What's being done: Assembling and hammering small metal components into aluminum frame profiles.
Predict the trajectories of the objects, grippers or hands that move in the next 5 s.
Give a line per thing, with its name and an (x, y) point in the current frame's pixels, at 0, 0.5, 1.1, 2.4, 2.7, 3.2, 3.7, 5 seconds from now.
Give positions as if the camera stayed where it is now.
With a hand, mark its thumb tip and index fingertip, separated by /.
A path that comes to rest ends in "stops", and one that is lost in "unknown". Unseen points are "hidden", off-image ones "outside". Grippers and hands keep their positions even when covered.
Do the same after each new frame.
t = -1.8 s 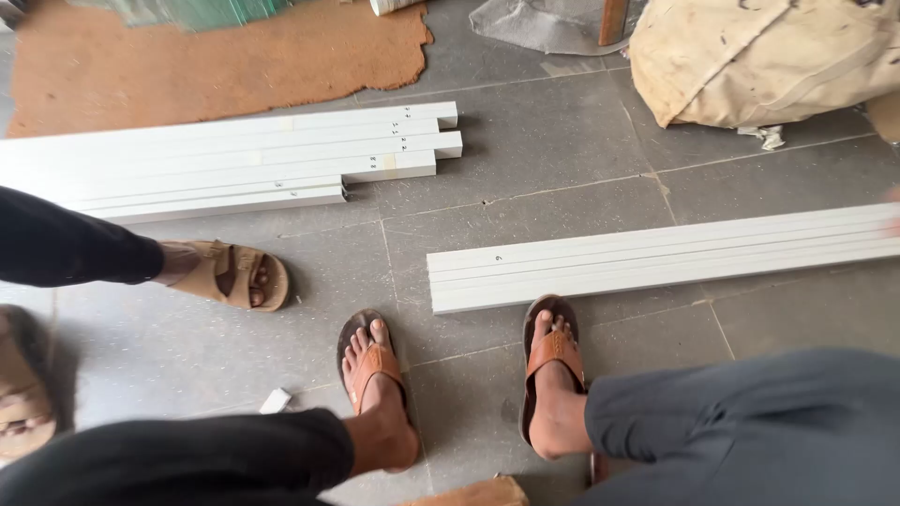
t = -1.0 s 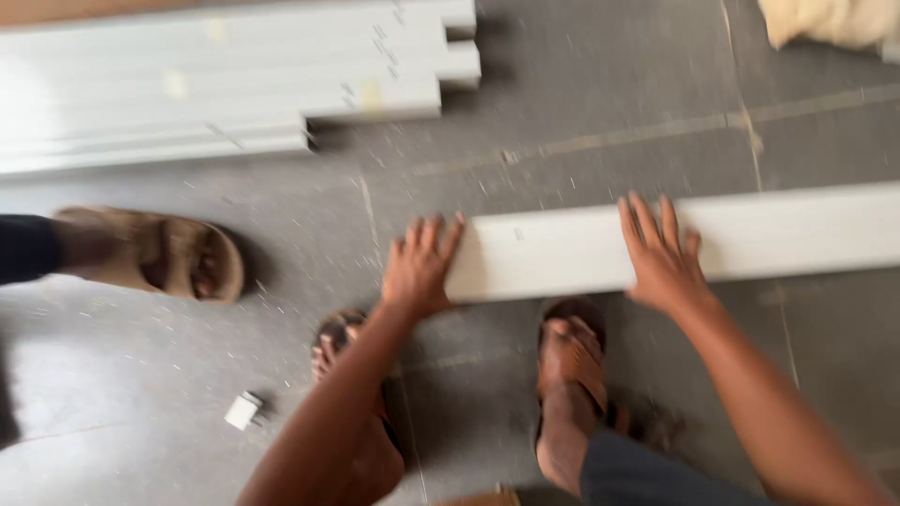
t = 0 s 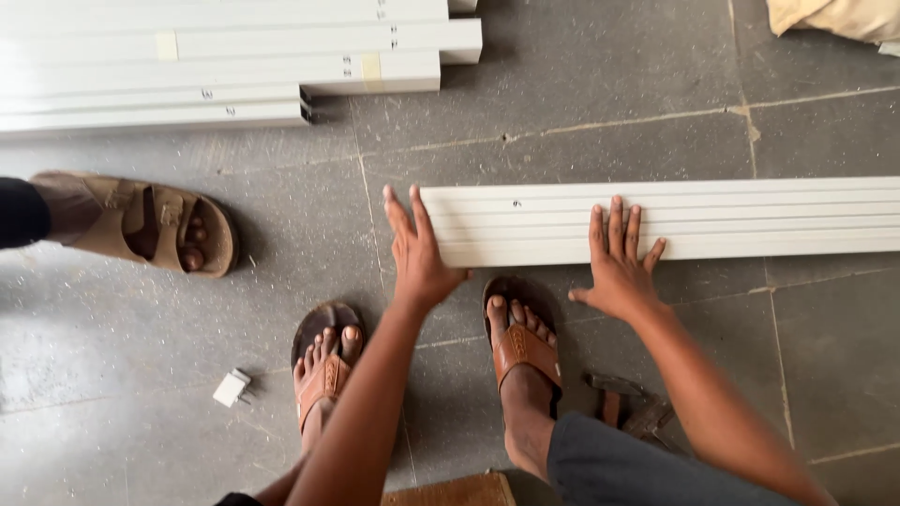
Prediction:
left hand: (474, 272)/(410, 186) (518, 245)/(480, 192) (516, 260)/(477, 203) (513, 263)/(476, 206) (514, 267)/(475, 209) stops
right hand: (568, 294)/(597, 207) (561, 300)/(591, 213) (561, 300)/(592, 213) (559, 299)/(590, 214) (540, 257)/(604, 170) (496, 229)/(532, 115) (519, 230)/(567, 154) (495, 247)/(533, 177)

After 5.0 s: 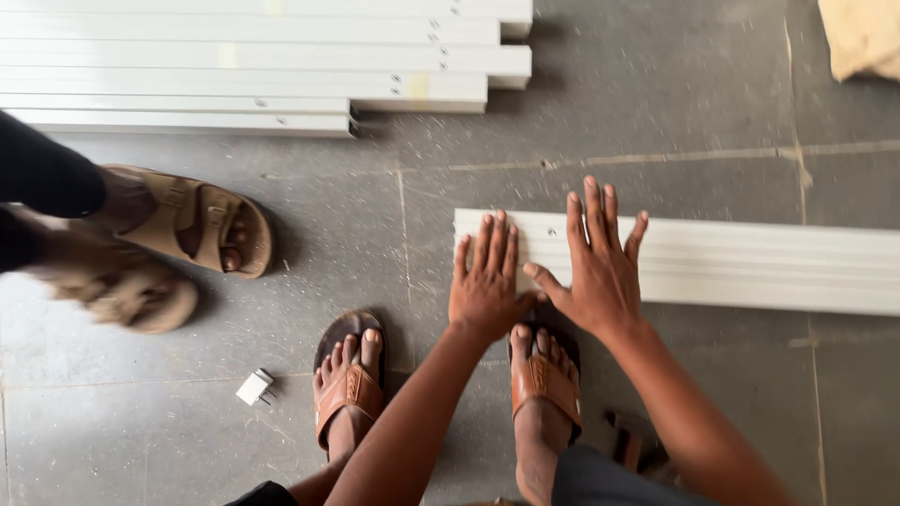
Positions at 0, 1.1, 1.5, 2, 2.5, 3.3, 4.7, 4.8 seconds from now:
left hand: (546, 293)/(512, 225) (532, 292)/(507, 227) (532, 293)/(507, 228) (540, 299)/(509, 231) (541, 305)/(510, 230) (528, 292)/(508, 227) (528, 305)/(507, 230) (523, 296)/(500, 230)
right hand: (528, 268)/(575, 196) (524, 290)/(553, 229) (523, 291)/(554, 228) (525, 295)/(556, 230) (525, 302)/(556, 230) (536, 302)/(557, 228) (522, 299)/(537, 233) (520, 300)/(537, 234)

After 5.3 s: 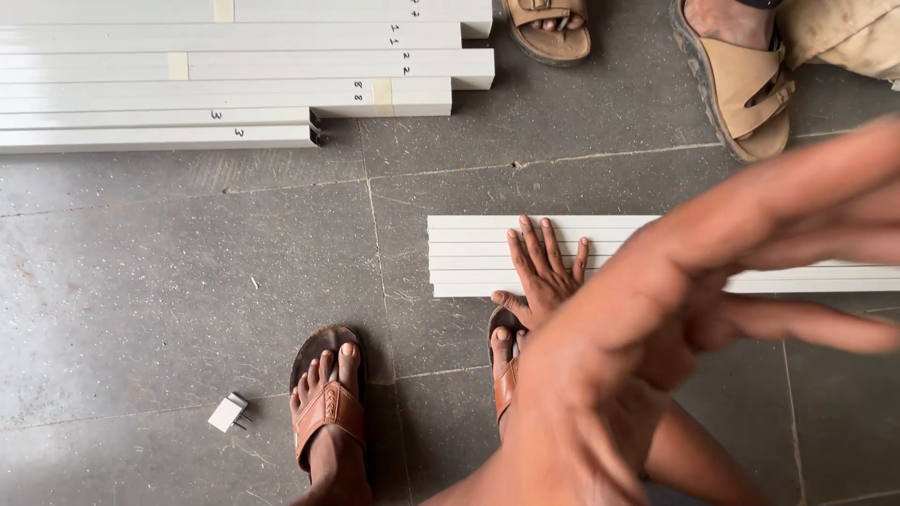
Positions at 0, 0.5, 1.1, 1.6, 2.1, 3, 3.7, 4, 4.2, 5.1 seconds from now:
right hand: (494, 293)/(513, 231) (494, 295)/(515, 232) (483, 287)/(502, 220) (492, 286)/(513, 222) (499, 283)/(514, 226) (495, 276)/(519, 216) (490, 290)/(537, 228) (492, 301)/(535, 238) (491, 304)/(527, 243) (577, 409)/(612, 366)

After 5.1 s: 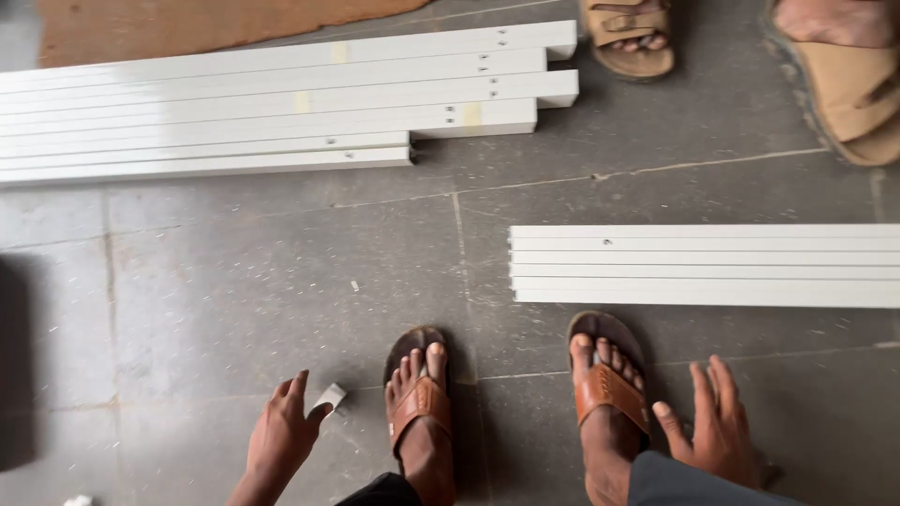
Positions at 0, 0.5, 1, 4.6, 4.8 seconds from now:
small white metal bracket: (330, 401) (396, 324) (528, 292) (531, 269) (530, 273)
left hand: (331, 406)/(305, 373) (404, 326)/(395, 304) (524, 314)/(528, 289) (529, 283)/(524, 261) (528, 284)/(525, 261)

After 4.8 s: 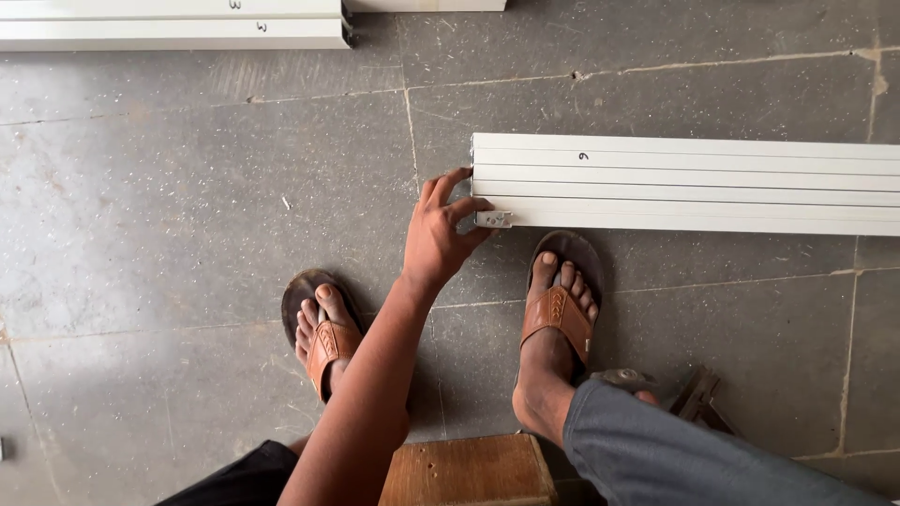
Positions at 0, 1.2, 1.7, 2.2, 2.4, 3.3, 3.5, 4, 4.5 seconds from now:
wooden-handled hammer: hidden (624, 323) (602, 357) (602, 357) (602, 357) (623, 309) (628, 289) (571, 267) (522, 261)

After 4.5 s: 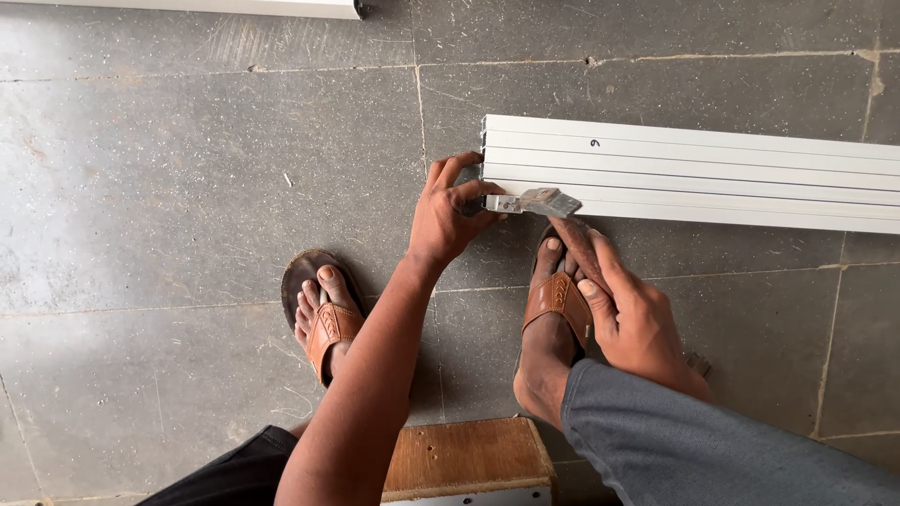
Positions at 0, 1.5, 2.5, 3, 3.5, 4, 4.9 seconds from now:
small white metal bracket: (503, 204) (492, 181) (509, 189) (508, 188) (511, 190) (504, 191) (499, 189)
wooden-handled hammer: (574, 239) (563, 237) (578, 200) (554, 193) (552, 190) (554, 194) (569, 224)
left hand: (501, 220)/(500, 193) (501, 204)/(488, 177) (508, 212)/(498, 183) stops
right hand: (580, 283)/(593, 231) (572, 281)/(583, 234) (581, 253)/(596, 202) (566, 248)/(576, 197) (565, 251)/(575, 201) (567, 255)/(579, 207) (568, 265)/(583, 223)

